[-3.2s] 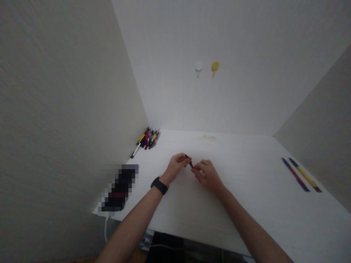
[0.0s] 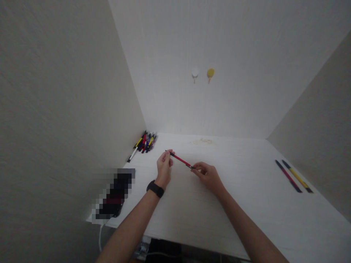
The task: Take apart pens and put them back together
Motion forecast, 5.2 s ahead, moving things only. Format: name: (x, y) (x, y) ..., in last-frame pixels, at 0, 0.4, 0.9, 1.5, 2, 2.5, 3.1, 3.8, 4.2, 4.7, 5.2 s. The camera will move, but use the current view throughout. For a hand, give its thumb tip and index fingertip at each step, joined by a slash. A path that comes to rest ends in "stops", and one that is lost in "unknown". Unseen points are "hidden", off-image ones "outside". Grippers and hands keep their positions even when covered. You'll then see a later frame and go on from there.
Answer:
red pen with black tip: (181, 160) (182, 161) (182, 162) (184, 166) (188, 169) (234, 159) (279, 169) (288, 178) stops
black clicker cap of red pen: (194, 168) (195, 169) (194, 170) (192, 176) (196, 184) hidden hidden hidden hidden hidden hidden
yellow pen barrel: hidden hidden hidden hidden hidden hidden hidden hidden hidden (151, 136) (178, 147)
black pen tip section: hidden hidden hidden hidden hidden hidden hidden hidden hidden (155, 131) (185, 141)
left hand: (170, 151)/(172, 151) (170, 151)/(173, 151) (171, 151)/(173, 152) (175, 153)/(177, 154) (182, 156)/(185, 158) (182, 155)/(188, 162) (184, 157)/(189, 166) (160, 148)/(161, 147) (151, 144)/(150, 142) (151, 142)/(150, 141) (169, 157)/(174, 155)
right hand: (193, 170)/(193, 169) (192, 170)/(193, 169) (192, 170)/(192, 170) (191, 175)/(191, 174) (190, 173)/(189, 175) (238, 164)/(237, 164) (277, 172)/(280, 176) (216, 166)/(218, 172) (217, 166)/(217, 171) (216, 165)/(217, 172) (206, 164)/(203, 168)

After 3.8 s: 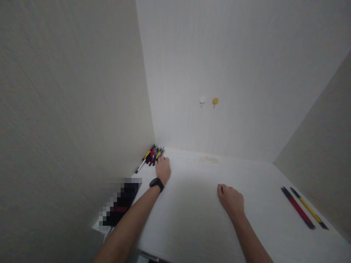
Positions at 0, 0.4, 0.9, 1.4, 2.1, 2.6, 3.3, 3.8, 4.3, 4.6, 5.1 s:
yellow pen barrel: hidden hidden (160, 150) (184, 163) (212, 187) (206, 193) (202, 195) stops
black pen tip section: hidden hidden (164, 146) (191, 158) (215, 171) (202, 174) (196, 177) stops
black clicker cap of yellow pen: hidden hidden hidden hidden (210, 198) (209, 206) (207, 209) (209, 209) (207, 210) stops
left hand: (167, 162)/(168, 161) (159, 157)/(158, 156) (159, 156)/(158, 154) (175, 172)/(180, 171) (196, 178)/(196, 178) (194, 174)/(199, 176) (196, 175)/(201, 177) (195, 175)/(200, 177) (196, 177)/(197, 181) stops
right hand: (220, 186)/(222, 192) (221, 185)/(222, 192) (220, 185)/(221, 192) (210, 182)/(207, 186) (213, 179)/(212, 186) (204, 185)/(201, 187) (200, 189)/(195, 190) (200, 189)/(196, 193) (199, 191)/(198, 197) stops

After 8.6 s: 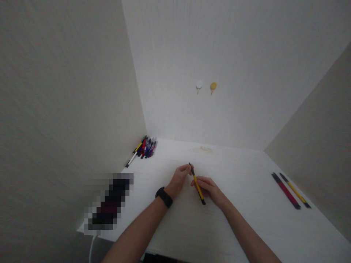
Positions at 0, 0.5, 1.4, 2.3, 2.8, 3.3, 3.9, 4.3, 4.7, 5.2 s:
yellow pen barrel: (198, 187) (198, 188) (198, 188) (199, 188) (200, 190) (200, 192) (204, 194) stops
black pen tip section: (191, 169) (191, 169) (192, 169) (192, 169) (191, 169) (189, 166) (186, 165) (179, 163) (181, 169) hidden
black clicker cap of yellow pen: (203, 202) (203, 203) (202, 203) (205, 202) (206, 202) (206, 205) (211, 207) (210, 206) stops
left hand: (191, 166)/(193, 171) (191, 166)/(193, 170) (192, 166)/(194, 170) (191, 165)/(193, 171) (191, 164)/(192, 171) (188, 163)/(190, 168) (185, 161)/(186, 166) (177, 159)/(178, 160) (183, 165)/(185, 165) (181, 169)/(181, 168)

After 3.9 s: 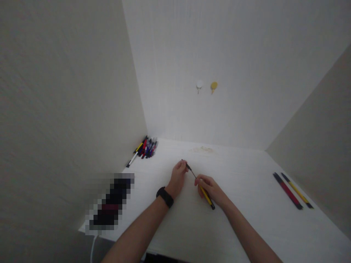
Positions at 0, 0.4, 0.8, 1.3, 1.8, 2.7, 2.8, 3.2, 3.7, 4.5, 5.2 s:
left hand: (186, 161)/(187, 166) (178, 159)/(179, 160) (184, 165)/(186, 165) (181, 169)/(182, 168) (185, 162)/(185, 160) (180, 160)/(182, 165) (182, 161)/(183, 163) (191, 168)/(191, 167) (191, 174)/(191, 174) (192, 168)/(194, 171) (195, 171)/(195, 177)

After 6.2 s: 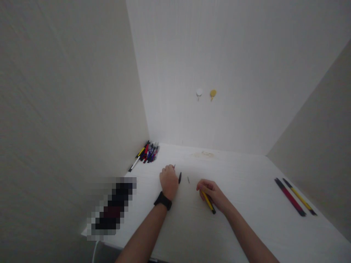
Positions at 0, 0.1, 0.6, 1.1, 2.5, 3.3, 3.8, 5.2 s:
yellow pen barrel: (207, 199) (207, 199) (207, 199) (207, 186) (193, 177) (183, 168) stops
black clicker cap of yellow pen: (213, 211) (213, 211) (213, 211) (211, 198) (202, 186) (203, 176) (203, 181) (201, 179)
left hand: (172, 169)/(174, 169) (172, 170)/(173, 170) (174, 170)/(174, 169) (193, 175)/(194, 169) (195, 177)/(196, 180) (184, 167)/(182, 174) (183, 166)/(182, 174) (186, 167)/(184, 174)
right hand: (199, 185)/(198, 190) (198, 184)/(198, 190) (199, 185)/(198, 190) (205, 178)/(204, 176) (200, 184)/(197, 183) (204, 179)/(201, 175) (203, 181)/(202, 182) (200, 183)/(197, 179)

